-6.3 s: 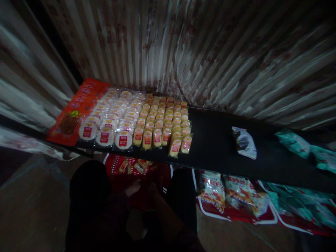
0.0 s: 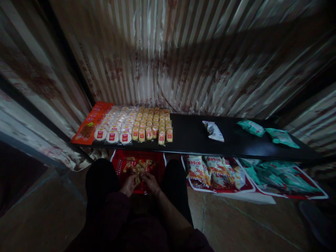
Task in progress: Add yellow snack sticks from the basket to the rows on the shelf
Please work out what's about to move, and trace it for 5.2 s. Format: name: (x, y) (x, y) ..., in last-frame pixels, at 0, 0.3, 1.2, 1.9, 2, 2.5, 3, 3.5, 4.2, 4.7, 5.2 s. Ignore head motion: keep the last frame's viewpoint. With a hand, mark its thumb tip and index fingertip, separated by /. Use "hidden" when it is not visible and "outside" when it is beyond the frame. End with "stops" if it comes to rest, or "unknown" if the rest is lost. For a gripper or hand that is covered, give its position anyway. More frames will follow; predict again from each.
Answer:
yellow snack stick packet: (138, 176) (142, 174) (145, 169) (153, 155) (155, 154) (157, 145) (154, 139) (153, 139) (154, 137) stops
right hand: (141, 175)/(140, 175) (141, 175)/(141, 176) (147, 171)/(146, 167) (155, 159)/(155, 154) (156, 158)/(157, 153) (158, 151)/(159, 146) (156, 150)/(157, 141) (155, 151)/(156, 141) (153, 150)/(155, 140) (152, 150)/(154, 140) (155, 151)/(152, 142)

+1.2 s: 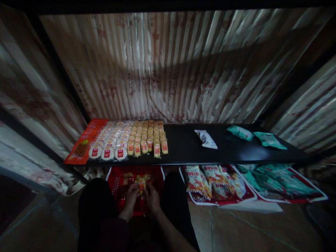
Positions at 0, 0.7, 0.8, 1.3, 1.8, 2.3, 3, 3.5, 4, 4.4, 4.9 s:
yellow snack stick packet: (142, 185) (149, 170) (151, 168) (152, 159) (149, 153) (148, 153) (149, 150) stops
left hand: (140, 187)/(138, 184) (145, 176)/(146, 171) (147, 175)/(148, 170) (147, 165)/(149, 160) (147, 158)/(146, 153) (145, 160)/(145, 153) (146, 159)/(147, 150) (146, 158)/(149, 151) (146, 159)/(150, 153) (147, 159)/(150, 153) (148, 158)/(149, 150)
right hand: (144, 188)/(143, 183) (151, 174)/(152, 168) (153, 173)/(153, 167) (154, 165)/(155, 159) (152, 163)/(152, 154) (151, 165)/(151, 154) (149, 164)/(151, 153) (148, 165)/(149, 153) (151, 165)/(147, 156) (152, 166)/(148, 158) (158, 160)/(158, 151)

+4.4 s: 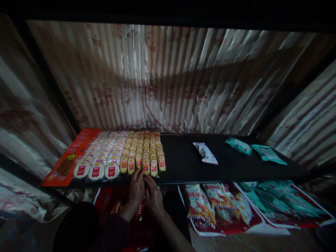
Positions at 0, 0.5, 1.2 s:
right hand: (147, 187)/(142, 178) (154, 181)/(154, 169) (155, 169)/(160, 159)

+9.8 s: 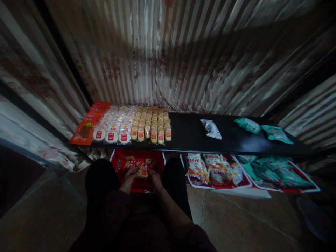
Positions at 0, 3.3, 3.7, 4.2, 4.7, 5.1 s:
yellow snack stick packet: (142, 174) (142, 173) (144, 168) (144, 163) (144, 152) (146, 147)
left hand: (139, 172)/(137, 169) (145, 172)/(141, 171) (145, 170)/(143, 168) (142, 164)/(140, 161) (142, 155)/(141, 152) (143, 150)/(144, 147)

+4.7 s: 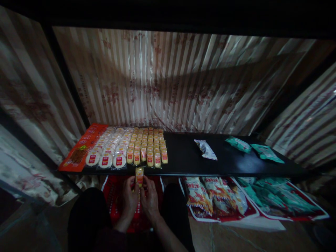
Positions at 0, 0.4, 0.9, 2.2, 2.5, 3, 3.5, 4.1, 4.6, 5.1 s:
yellow snack stick packet: (139, 178) (141, 172) (142, 164) (143, 161) (143, 161) stops
left hand: (137, 183)/(136, 178) (138, 176)/(138, 172) (139, 170)/(139, 165) (141, 168)/(143, 161) (142, 167)/(143, 161) (142, 166)/(144, 159) (144, 166)/(145, 157) (145, 164)/(146, 155) stops
right hand: (143, 188)/(143, 176) (146, 181)/(144, 169) (146, 175)/(145, 163) (147, 175)/(144, 165) (148, 176)/(144, 167) (157, 161)/(160, 153) (154, 158)/(159, 150) stops

